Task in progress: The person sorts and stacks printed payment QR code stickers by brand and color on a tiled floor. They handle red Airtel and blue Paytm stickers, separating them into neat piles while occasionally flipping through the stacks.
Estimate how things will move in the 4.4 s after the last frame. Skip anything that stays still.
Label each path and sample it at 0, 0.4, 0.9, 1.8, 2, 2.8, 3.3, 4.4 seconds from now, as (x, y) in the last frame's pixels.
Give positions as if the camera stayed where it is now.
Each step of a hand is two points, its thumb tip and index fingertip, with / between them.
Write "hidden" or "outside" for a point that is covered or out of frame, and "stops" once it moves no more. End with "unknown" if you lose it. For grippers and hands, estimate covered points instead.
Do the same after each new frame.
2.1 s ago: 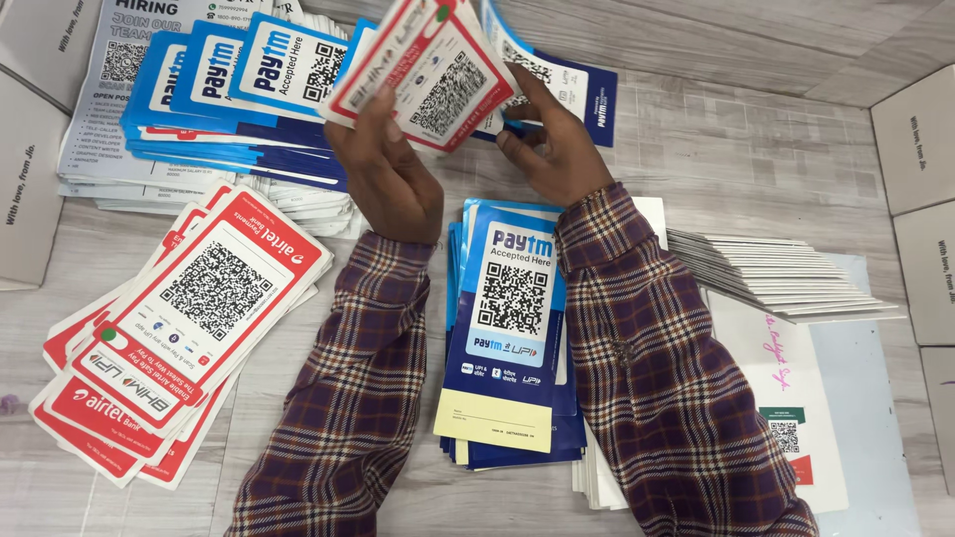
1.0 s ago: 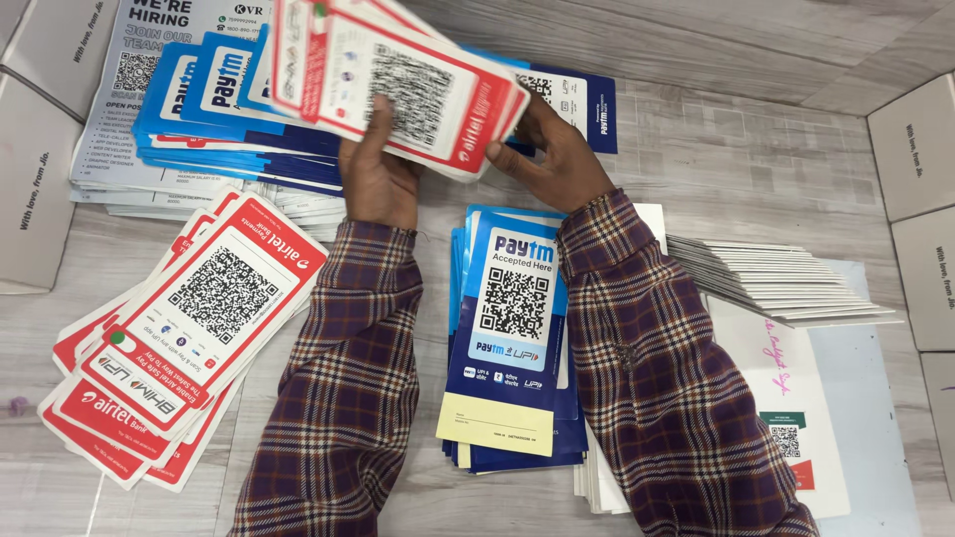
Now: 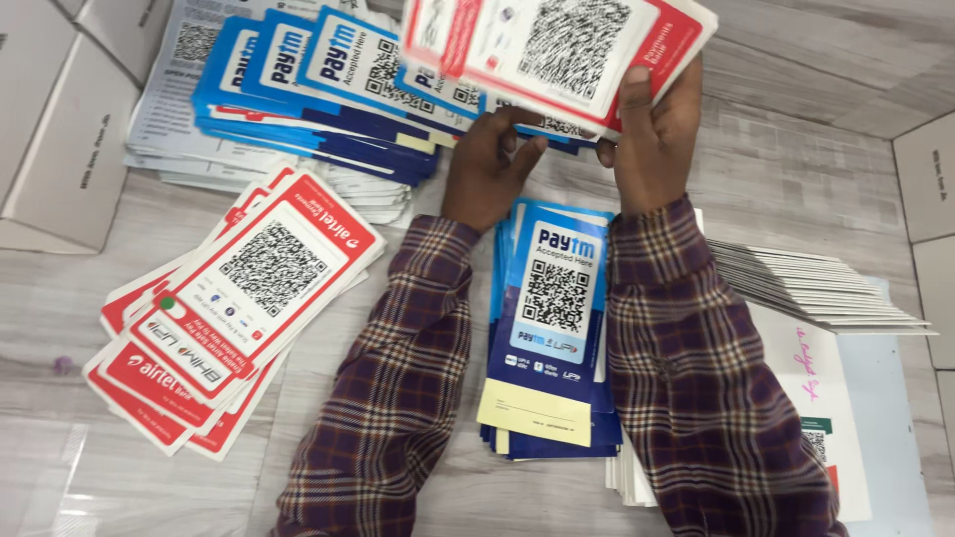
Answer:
bunch of red Airtel stickers: (555, 48) (286, 257) (282, 268) stops
bunch of blue Paytm stickers: (596, 104) (596, 104) (547, 96) (525, 101) (524, 98) (528, 101) (529, 96) (505, 91)
left hand: (546, 144)/(520, 135) (543, 147)/(543, 134) (510, 139)/(513, 131) (521, 142)/(497, 94) (512, 144)/(461, 89) (497, 145)/(470, 80) (501, 148)/(489, 135) (503, 147)/(471, 92)
right hand: (638, 68)/(640, 40) (348, 212)/(348, 142) (536, 100)/(547, 55) (536, 148)/(539, 105) (541, 143)/(543, 106) (536, 144)/(550, 103) (543, 134)/(553, 106) (577, 102)/(569, 93)

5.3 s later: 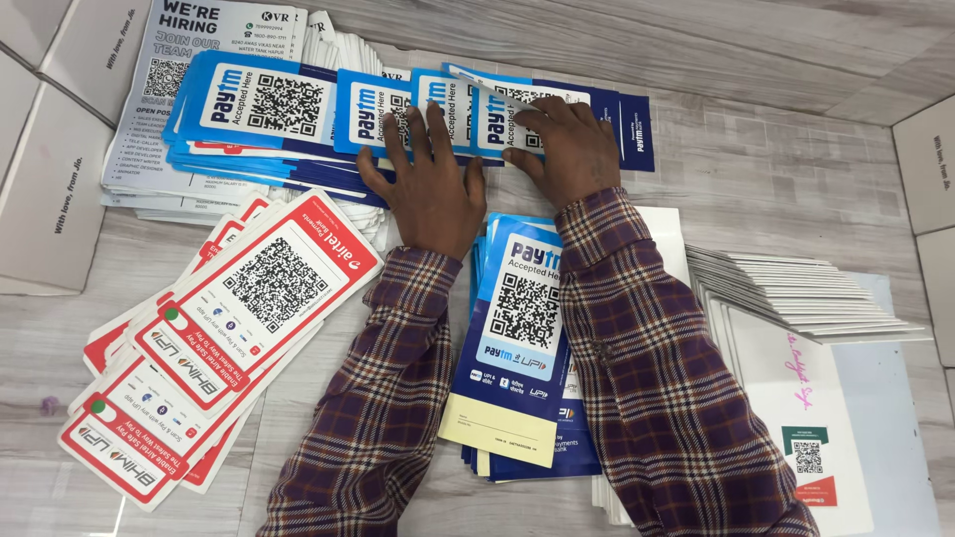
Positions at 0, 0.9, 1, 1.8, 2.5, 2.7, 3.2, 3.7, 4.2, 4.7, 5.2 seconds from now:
bunch of blue Paytm stickers: (507, 119) (515, 124) (512, 123) (532, 97) (488, 99) (488, 100) (496, 111) (500, 112) (518, 91) (530, 89) (504, 84)
red Airtel QR sticker: hidden hidden hidden (532, 126) (635, 124) stops
left hand: (473, 159)/(429, 104) (477, 164)/(440, 116) (476, 165)/(447, 127) (506, 155)/(460, 91) (456, 125)/(455, 124) (442, 122)/(444, 109) (475, 121)/(465, 103) (447, 131)/(455, 124) (492, 145)/(493, 113) (481, 130)/(471, 95) (480, 133)/(466, 102)
right hand: (506, 159)/(521, 120) (504, 163)/(515, 127) (505, 162)/(515, 127) (525, 125)/(526, 78) (473, 184)/(472, 105) (466, 182)/(457, 113) (461, 203)/(484, 130) (506, 119)/(557, 49) (560, 87)/(573, 69) (552, 99)/(555, 86) (528, 123)/(540, 96)

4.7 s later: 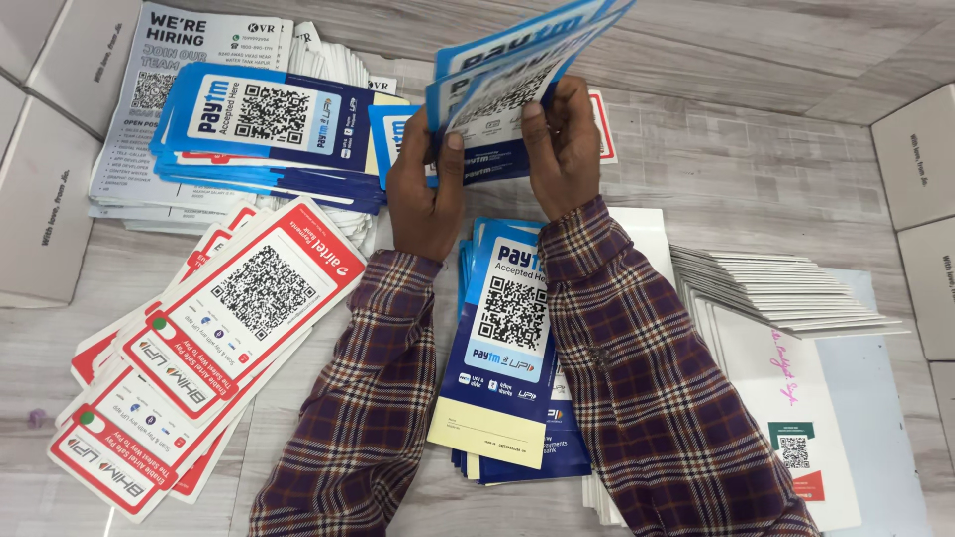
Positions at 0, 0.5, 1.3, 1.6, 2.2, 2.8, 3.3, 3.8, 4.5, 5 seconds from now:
bunch of blue Paytm stickers: (504, 97) (480, 93) (480, 70) (465, 80) (464, 67) (583, 127) (544, 247) (541, 281) (526, 334) (527, 354)
left hand: (457, 139)/(447, 104) (457, 142)/(443, 111) (448, 124)/(432, 99) (443, 134)/(430, 122) (449, 143)/(426, 118) (461, 157)/(474, 97) (442, 236)/(418, 165) (494, 383)/(442, 302) (525, 406)/(495, 314) outside/(537, 388)
right hand: (527, 106)/(531, 94) (507, 130)/(517, 104) (500, 124)/(518, 89) (489, 137)/(504, 100) (489, 133)/(503, 92) (636, 92)/(684, 42) (574, 232)/(606, 185) (570, 255)/(600, 193) (524, 280)/(542, 212) (513, 283)/(531, 227)

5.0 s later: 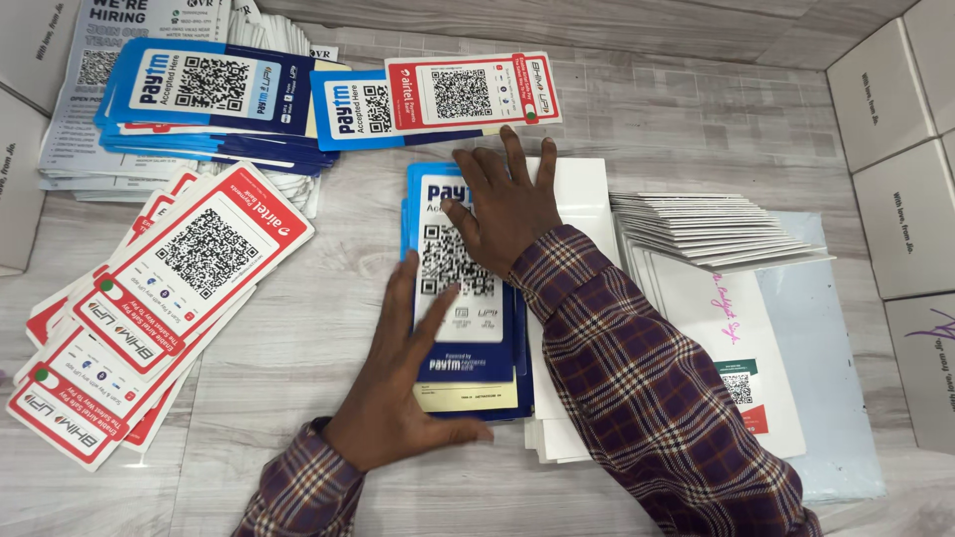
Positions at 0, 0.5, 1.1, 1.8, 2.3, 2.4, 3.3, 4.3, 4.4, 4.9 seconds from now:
bunch of blue Paytm stickers: (463, 272) (462, 298) stops
red Airtel QR sticker: (472, 92) (472, 92) (472, 92) (471, 84) (467, 98) (466, 97) (460, 90) (409, 147) (389, 170) (213, 229)
left hand: (493, 443)/(452, 285) (499, 432)/(485, 308) (446, 320)/(427, 255) (437, 133)/(415, 90) (435, 140)/(401, 116) (434, 143)/(395, 115) (426, 124)/(381, 84) (367, 211)/(286, 168) (366, 225)/(260, 187) (236, 280)/(207, 262)
right hand: (449, 207)/(464, 151) (451, 208)/(458, 186) (451, 197)/(454, 172) (455, 189)/(460, 161) (452, 192)/(459, 164) (451, 192)/(458, 165) (453, 193)/(461, 169) (505, 140)/(540, 89) (494, 154)/(509, 105) (467, 180)/(468, 132)

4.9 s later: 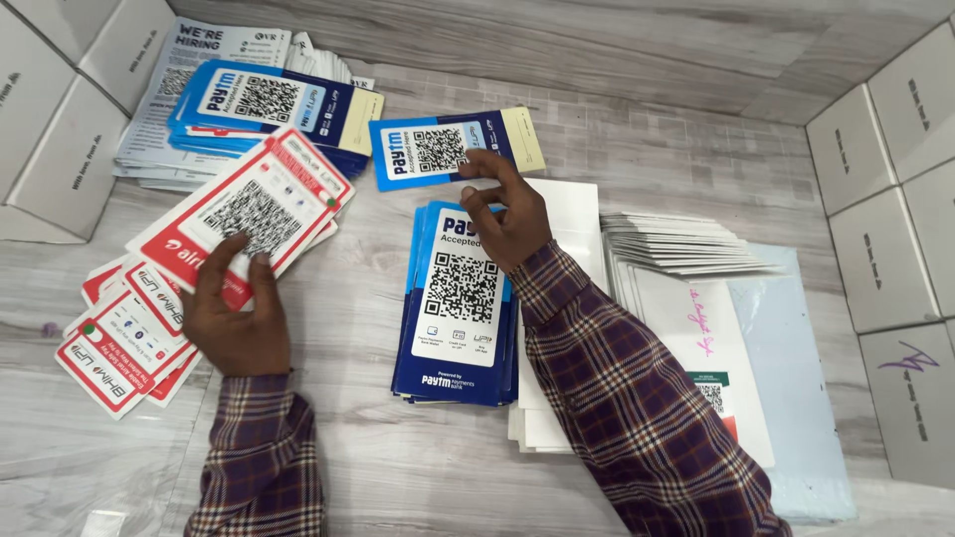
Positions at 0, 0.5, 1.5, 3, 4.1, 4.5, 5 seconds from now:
red Airtel QR sticker: (246, 218) (240, 247) (229, 241) stops
blue Paytm sticker with yellow strip: (452, 148) (452, 148) (465, 126) (397, 135) (459, 275) (472, 298) (464, 304)
left hand: (258, 258)/(237, 239) (282, 263)/(223, 225) (422, 176)/(398, 157) (348, 127)/(331, 105) (479, 252)/(431, 166) (474, 265)/(444, 183) (398, 155)/(365, 111)
right hand: (465, 192)/(469, 152) (472, 189)/(470, 156) (475, 188)/(475, 157) (493, 160)/(498, 156) (484, 187)/(474, 175) (467, 212)/(473, 197) (470, 217)/(474, 205)

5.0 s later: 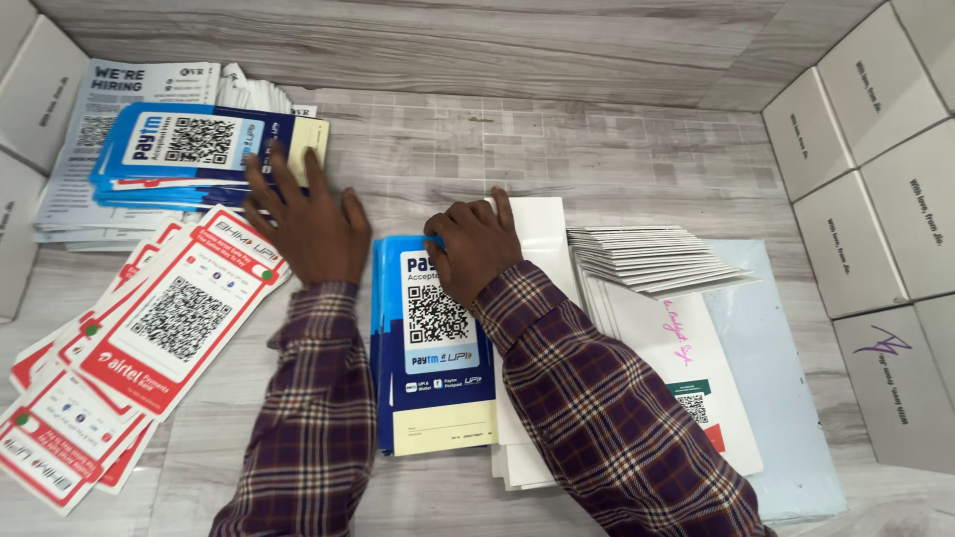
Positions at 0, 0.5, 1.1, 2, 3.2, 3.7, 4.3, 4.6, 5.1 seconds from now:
bunch of blue Paytm stickers with yellow strips: (213, 142) (229, 138) (281, 140) (442, 218) (375, 166) (385, 147) (373, 135) (337, 152) (431, 261)
red Airtel QR sticker: hidden hidden (174, 125) (228, 138) stops
left hand: (346, 192)/(305, 151) (318, 169)/(287, 153) (329, 191)/(313, 156) (419, 272)/(422, 248) (359, 188)/(349, 180) (373, 192)/(372, 182) (357, 189)/(361, 176) (325, 207)/(315, 186) (392, 321)/(382, 279)
right hand: (430, 247)/(433, 233) (426, 246)/(428, 233) (424, 245)/(427, 232) (482, 161)/(478, 136) (437, 202)/(438, 188) (441, 195)/(442, 184) (435, 194)/(432, 175) (423, 197)/(420, 159) (442, 181)/(472, 125)

